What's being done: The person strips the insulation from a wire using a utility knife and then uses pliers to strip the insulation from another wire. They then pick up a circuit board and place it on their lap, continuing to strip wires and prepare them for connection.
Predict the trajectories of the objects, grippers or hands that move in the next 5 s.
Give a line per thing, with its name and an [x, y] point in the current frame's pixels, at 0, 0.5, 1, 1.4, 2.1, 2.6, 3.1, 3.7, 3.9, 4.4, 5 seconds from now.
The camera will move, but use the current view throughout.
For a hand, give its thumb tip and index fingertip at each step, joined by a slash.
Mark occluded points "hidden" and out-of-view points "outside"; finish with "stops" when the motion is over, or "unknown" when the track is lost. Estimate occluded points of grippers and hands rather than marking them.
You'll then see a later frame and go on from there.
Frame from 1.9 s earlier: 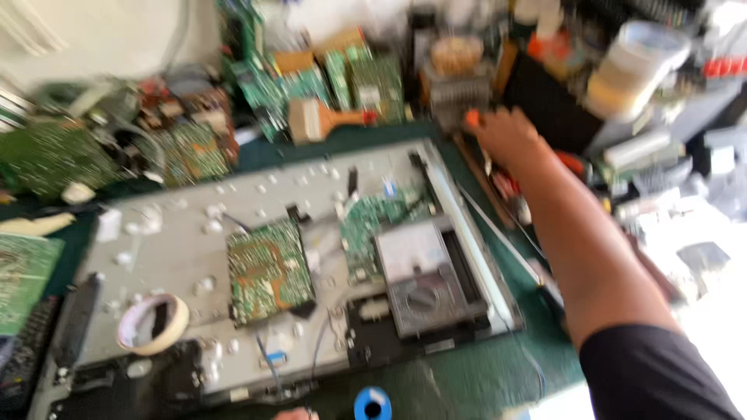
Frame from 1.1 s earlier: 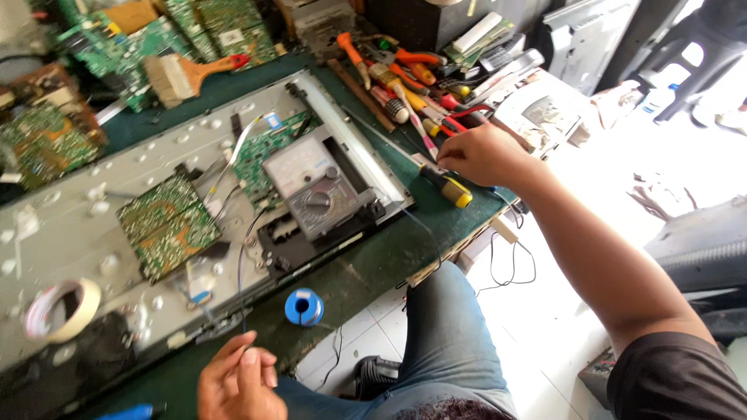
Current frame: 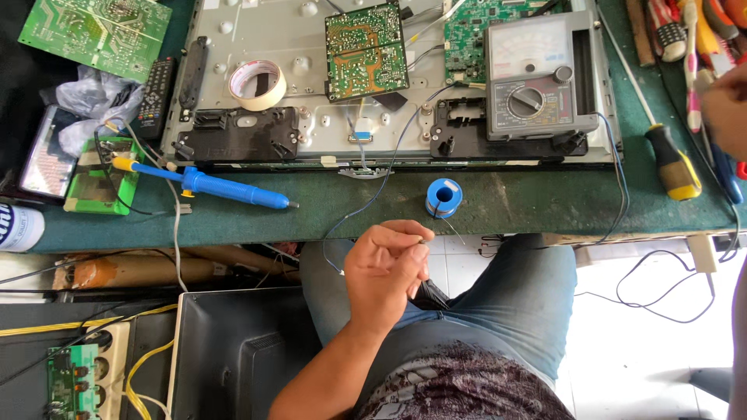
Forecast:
utility knife blade: hidden [532, 233] [503, 248] [491, 246] [497, 239] [493, 245] [508, 248] [504, 258] [506, 248] [519, 247] [502, 264]
tiny component with wire leads: [423, 241] [465, 240] [478, 241] [482, 241] [481, 243] [483, 241] [483, 244] [481, 247] [477, 249] [475, 251] [482, 261]
left hand: [420, 250]/[414, 252] [459, 244]/[458, 242] [472, 244]/[471, 242] [480, 241]/[480, 242] [475, 239]/[479, 242] [476, 239]/[480, 242] [482, 244]/[480, 245] [482, 250]/[474, 246] [478, 253]/[472, 250] [479, 256]/[474, 249] [474, 265]/[474, 259]
right hand: [701, 81]/[707, 90] [561, 248]/[554, 240] [520, 257]/[524, 249] [498, 252]/[506, 248] [503, 246]/[510, 245] [503, 251]/[510, 249] [510, 251]/[517, 250] [510, 253]/[518, 252] [509, 250]/[514, 249] [518, 253]/[527, 249] [509, 274]/[524, 269]

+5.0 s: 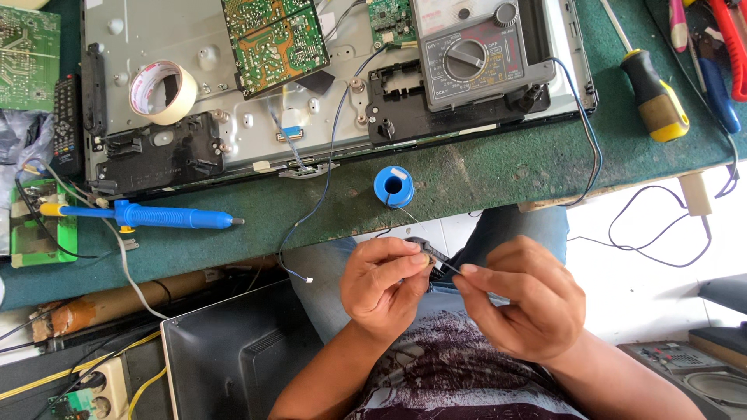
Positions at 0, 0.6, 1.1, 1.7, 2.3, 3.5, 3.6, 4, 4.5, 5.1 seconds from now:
utility knife blade: [448, 265] [449, 260] [479, 235] [464, 277] [447, 252] [440, 261] [444, 251] [446, 259] stops
tiny component with wire leads: [431, 259] [431, 258] [439, 255] [442, 275] [418, 259] [425, 257] stops
left hand: [424, 265]/[421, 260] [425, 260]/[420, 259] [438, 263]/[431, 257] [436, 281]/[441, 273] [415, 261]/[411, 251] [422, 259]/[414, 253] [421, 258]/[419, 251] [424, 263]/[416, 255] stops
right hand: [458, 274]/[472, 268] [459, 268]/[474, 263] [465, 258]/[479, 212] [458, 283]/[457, 264] [467, 250]/[463, 244] [454, 261]/[457, 255] [456, 250]/[455, 252] [460, 262]/[465, 253] stops

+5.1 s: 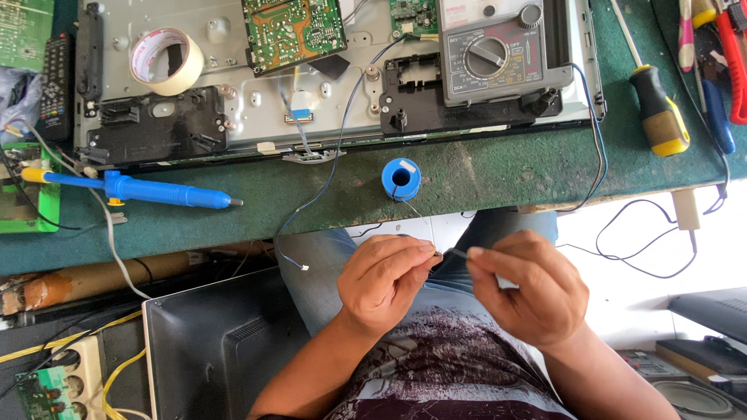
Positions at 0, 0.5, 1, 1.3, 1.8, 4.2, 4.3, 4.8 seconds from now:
utility knife blade: [459, 253] [460, 243] [453, 249] [484, 237] [473, 238] [483, 160] stops
left hand: [434, 260]/[429, 251] [435, 254]/[435, 246] [435, 252]/[435, 245] [435, 254]/[437, 247] [439, 255]/[446, 246] [461, 274]/[464, 274] [454, 272]/[457, 274] [416, 291]/[418, 288]
right hand: [472, 259]/[477, 250] [470, 250]/[471, 250] [467, 253]/[469, 249] [478, 246]/[479, 230] [455, 255]/[465, 218] unknown

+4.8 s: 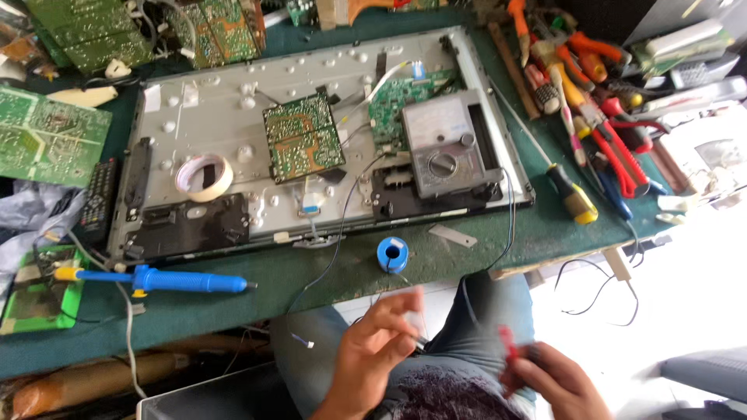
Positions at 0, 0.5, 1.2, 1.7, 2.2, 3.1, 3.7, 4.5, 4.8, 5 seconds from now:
red multimeter probe: [510, 348] [410, 359] [428, 332] [443, 330] [449, 320] [450, 319] [456, 314] hidden hidden hidden
black multimeter probe: [418, 342] [406, 347] hidden hidden [435, 307] [453, 299] [447, 301] [448, 293] stops
left hand: [413, 346]/[414, 344] [364, 319]/[369, 317] [405, 315]/[406, 310] [409, 311]/[411, 306] [421, 316]/[421, 308] [429, 320]/[428, 314] [427, 324]/[423, 321] [420, 328]/[420, 334] stops
right hand: [513, 364]/[508, 379] [475, 329]/[461, 295] [427, 339]/[427, 324] [445, 337]/[442, 323] [444, 327]/[437, 297] [439, 323]/[433, 307] [445, 317]/[440, 296] [437, 312]/[430, 305] stops

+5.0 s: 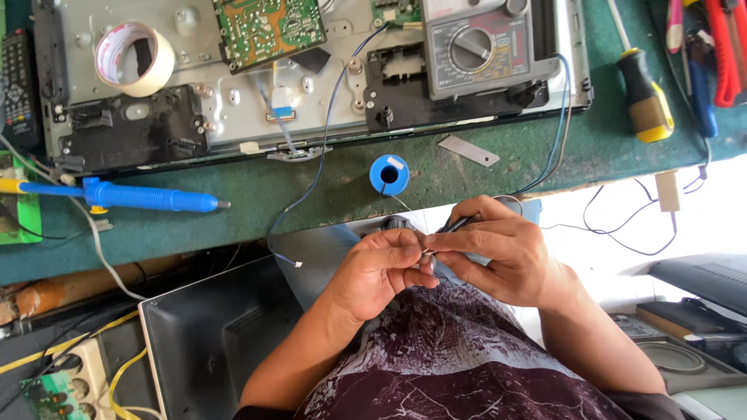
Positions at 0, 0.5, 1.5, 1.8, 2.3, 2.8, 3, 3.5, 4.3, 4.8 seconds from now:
red multimeter probe: hidden hidden [450, 240] [450, 239] [453, 238] [448, 239] [448, 238] [447, 239] [469, 241] [465, 239]
tiny component with wire leads: [425, 253] [426, 251] [421, 236] [422, 235] [424, 235] [418, 234] [417, 234] [420, 235] [438, 245] [432, 245]
left hand: [419, 250]/[418, 256] [420, 250]/[419, 255] [420, 238]/[414, 232] [420, 238]/[416, 231] [422, 238]/[417, 230] [414, 234]/[413, 228] [413, 235]/[414, 228] [416, 238]/[415, 231] [437, 250]/[433, 236] [425, 247]/[425, 236]
right hand: [440, 249]/[431, 243] [441, 249]/[432, 243] [436, 241]/[432, 224] [433, 242]/[429, 227] [436, 240]/[432, 225] [432, 240]/[431, 219] [433, 239]/[430, 222] [434, 238]/[430, 221] [443, 239]/[457, 210] [449, 247]/[446, 220]

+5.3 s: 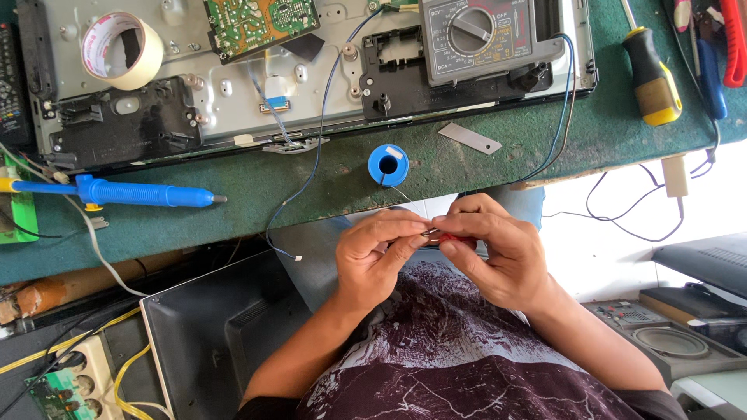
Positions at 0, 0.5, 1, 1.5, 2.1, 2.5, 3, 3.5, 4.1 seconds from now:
green and orange circuit board: [263, 24] [263, 24] [263, 24] [263, 24] [263, 24] [263, 24] outside [265, 121] [264, 181]
red multimeter probe: [453, 239] [454, 237] [456, 238] [453, 238] [444, 257] [438, 268] hidden hidden hidden
black multimeter probe: [446, 231] hidden hidden hidden [451, 250] hidden hidden hidden hidden
left hand: [428, 236]/[426, 225] [430, 237]/[431, 225] [431, 236]/[430, 229] [426, 237]/[424, 228] [233, 147]/[237, 134] outside outside [130, 143]/[128, 130] [179, 202]/[172, 193]
right hand: [443, 241]/[436, 218] [440, 239]/[435, 221] [444, 241]/[437, 223] [446, 239]/[439, 219] [459, 229]/[449, 226] [406, 121]/[407, 113] [330, 24]/[337, 1] [376, 185]/[380, 151] [350, 234]/[357, 215]

